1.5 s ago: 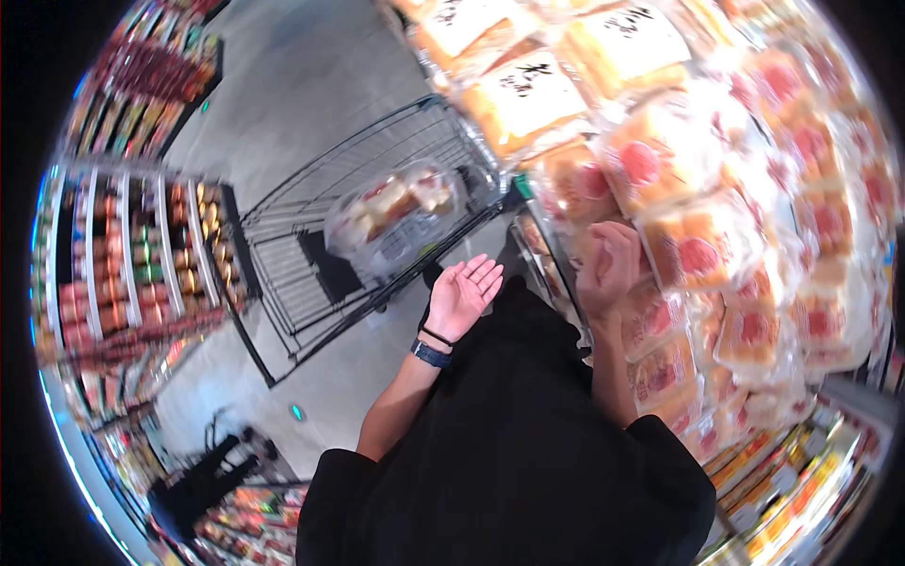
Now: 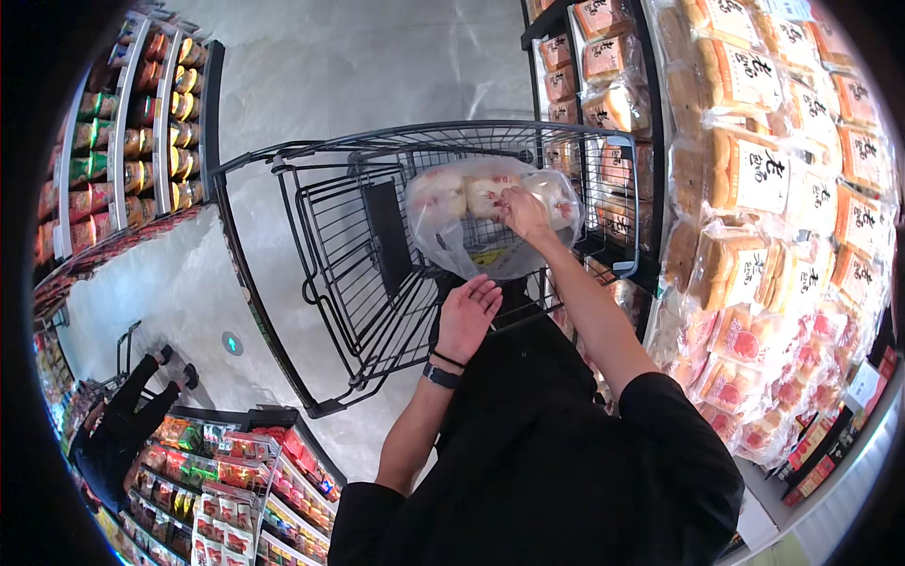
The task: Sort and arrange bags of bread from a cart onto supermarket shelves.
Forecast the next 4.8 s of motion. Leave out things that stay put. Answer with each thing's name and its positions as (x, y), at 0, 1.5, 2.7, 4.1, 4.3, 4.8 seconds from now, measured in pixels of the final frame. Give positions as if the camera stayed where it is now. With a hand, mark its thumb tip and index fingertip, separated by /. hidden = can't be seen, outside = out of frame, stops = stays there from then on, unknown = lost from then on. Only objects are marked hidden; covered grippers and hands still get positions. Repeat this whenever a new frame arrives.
bread bag with red round logo: (491, 197) (656, 445) (709, 405) (722, 394) stops
left hand: (463, 285)/(485, 278) (633, 429)/(642, 421) (694, 405)/(689, 401) (570, 363)/(584, 358) (531, 344)/(547, 338) (454, 316)/(472, 307)
right hand: (507, 207)/(509, 200) (682, 455)/(687, 447) (727, 424)/(735, 420) (622, 402)/(622, 398) (591, 366)/(588, 360) (497, 235)/(487, 212)

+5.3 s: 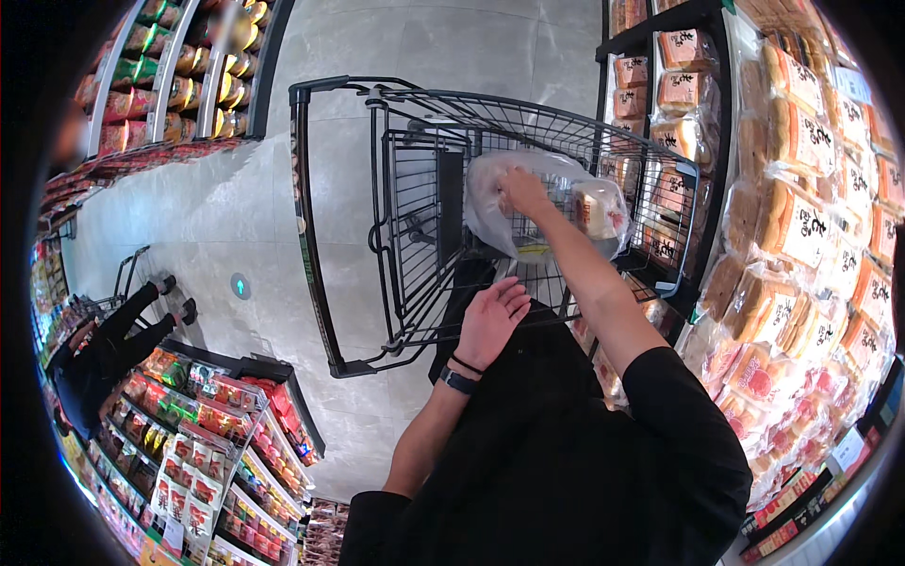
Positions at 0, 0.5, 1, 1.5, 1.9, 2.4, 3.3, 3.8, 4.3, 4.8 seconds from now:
bread bag with red round logo: (502, 184) (506, 183) (545, 240) (632, 312) (656, 429) (658, 491) (687, 478) stops
left hand: (489, 288)/(512, 281) (497, 282)/(520, 279) (516, 291)/(535, 292) (550, 301)/(565, 298) (617, 410)/(627, 400) (649, 464)/(643, 468) (668, 453)/(660, 455) (651, 452)/(648, 455) (615, 395)/(623, 397) (597, 331)/(613, 330)
right hand: (504, 199)/(503, 187) (506, 206)/(509, 198) (570, 244)/(572, 238) (665, 355)/(662, 342) (674, 464)/(679, 442) (675, 509)/(681, 499) (679, 498)/(685, 498) (670, 502)/(677, 503) (650, 443)/(652, 440) (618, 379)/(623, 368)

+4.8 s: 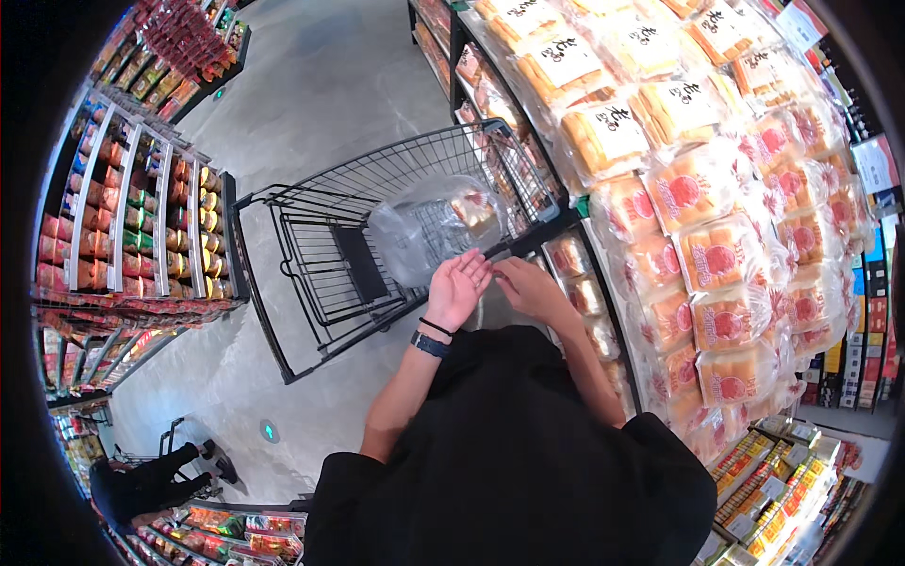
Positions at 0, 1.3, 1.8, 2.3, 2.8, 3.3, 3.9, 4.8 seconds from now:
bread bag with red round logo: (474, 209) (469, 199) (444, 210) (471, 248) (511, 283) (650, 363) (740, 434) (749, 402)
left hand: (460, 259)/(476, 252) (421, 261)/(430, 253) (396, 251)/(408, 245) (421, 255)/(439, 249) (463, 274)/(485, 273) (593, 310)/(612, 316) (712, 416)/(716, 427) (708, 407)/(710, 418)
right hand: (501, 281)/(499, 270) (463, 210)/(473, 201) (461, 207)/(464, 209) (517, 236)/(510, 244) (551, 278)/(551, 281) (690, 386)/(694, 377) (769, 420)/(770, 413) (766, 409)/(773, 402)

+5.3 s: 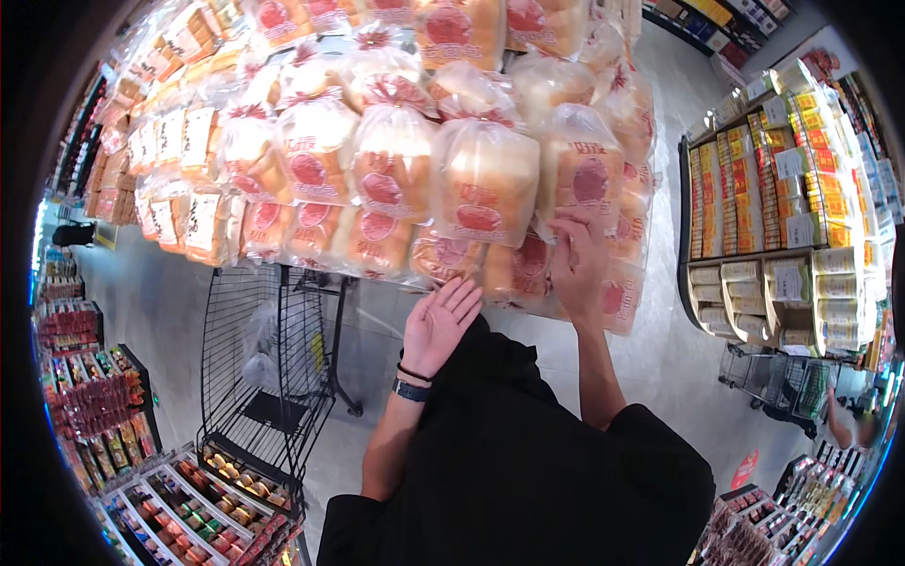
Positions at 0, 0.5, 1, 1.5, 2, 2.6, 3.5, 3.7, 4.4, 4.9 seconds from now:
bread bag with red round logo: (254, 157) (254, 157) (254, 157) (254, 157) (256, 163) (247, 173) (241, 313) (238, 329) (275, 329) (272, 362)
left hand: (435, 292)/(464, 279) (340, 336)/(350, 323) (309, 364)/(312, 353) (289, 340)/(294, 328) (276, 324)/(279, 314) unknown
right hand: (563, 236)/(554, 224) (359, 305)/(349, 301) (307, 348)/(302, 343) (247, 180)/(244, 159) (245, 128)/(259, 102) (233, 158)/(240, 143) (193, 309)/(195, 303) (216, 319)/(219, 311) (263, 330)/(266, 324) (259, 366)/(260, 364)

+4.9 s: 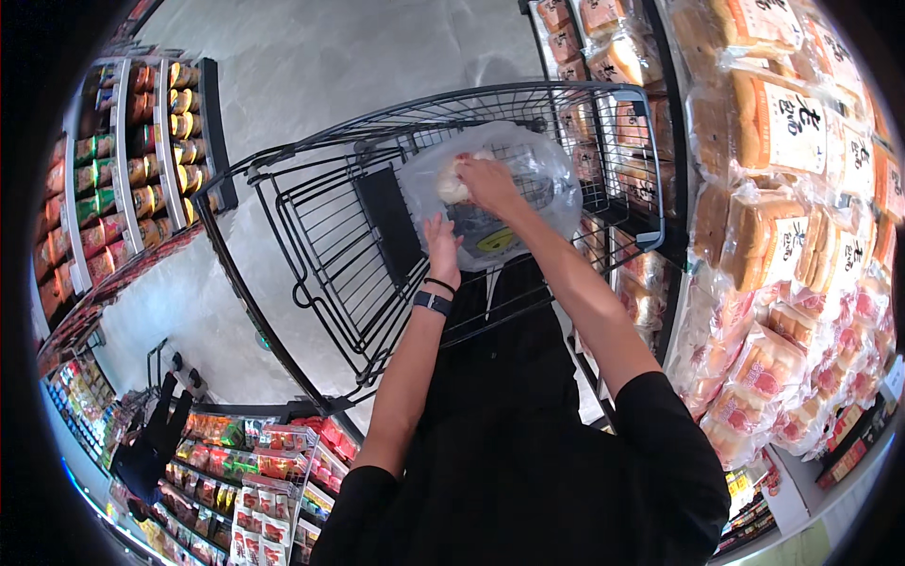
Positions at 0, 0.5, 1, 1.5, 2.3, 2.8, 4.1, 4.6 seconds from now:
bread bag with red round logo: (460, 178) (433, 179) (444, 170) stops
bread bag with red round logo: (768, 361) (768, 361) (768, 361) (768, 361) (767, 358) (763, 363) (694, 350) (572, 252)
left hand: (447, 223)/(432, 216) (453, 229)/(450, 219) (495, 211)/(496, 202) (542, 250)/(553, 248) (588, 306)/(593, 295) (623, 316)/(628, 312) (652, 329)/(671, 323) (466, 236)/(480, 227)
right hand: (462, 181)/(463, 178) (444, 193)/(439, 182) (559, 248)/(557, 234) (612, 286)/(612, 273) (793, 373)/(802, 372) (783, 381)/(787, 375) (765, 365)/(755, 357) (605, 243)/(601, 230)

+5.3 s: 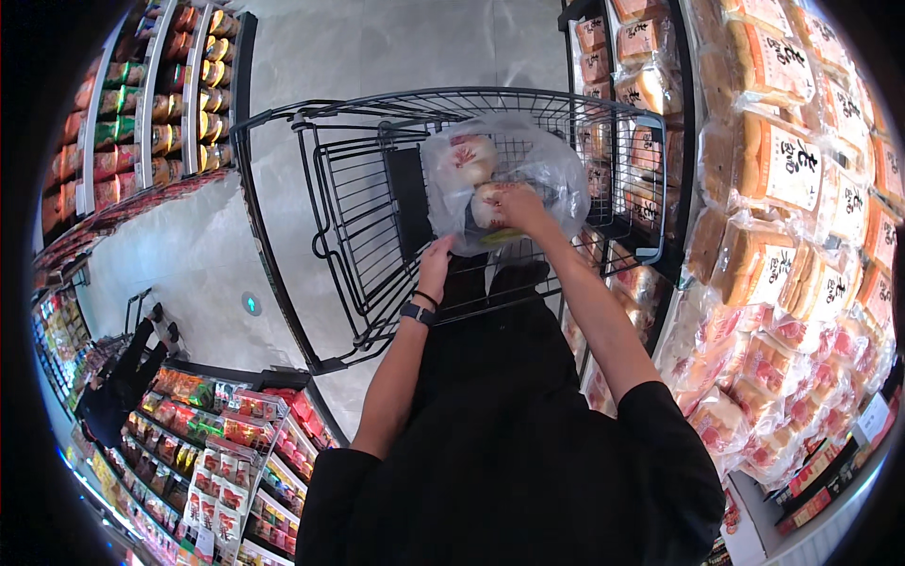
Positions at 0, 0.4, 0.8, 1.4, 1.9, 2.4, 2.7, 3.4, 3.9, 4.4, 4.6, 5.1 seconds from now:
bread bag with red round logo: (718, 422) (718, 422) (718, 422) (718, 422) (718, 422) (721, 416) (717, 420) (698, 406) (658, 355) (547, 216) (525, 178) (506, 149)
bread bag with red round logo: (501, 207) (467, 209) stops
left hand: (445, 243)/(451, 237) (429, 252)/(444, 247) (437, 248)/(444, 242) (531, 242)/(540, 244) (606, 316)/(607, 318) (628, 338)/(627, 338) (631, 350)/(630, 352) (694, 380)/(693, 384) (637, 323)/(651, 332) (460, 244)/(479, 235) (448, 248)/(465, 238) (438, 258)/(456, 250)
right hand: (490, 210)/(488, 198) (459, 220)/(464, 216) (473, 226)/(467, 213) (589, 284)/(592, 269) (730, 418)/(739, 413) (738, 430)/(755, 437) (728, 435)/(745, 428) (731, 445)/(748, 435) (698, 414)/(717, 392) (568, 222)/(567, 201) (536, 177)/(537, 163) (509, 162)/(501, 154)

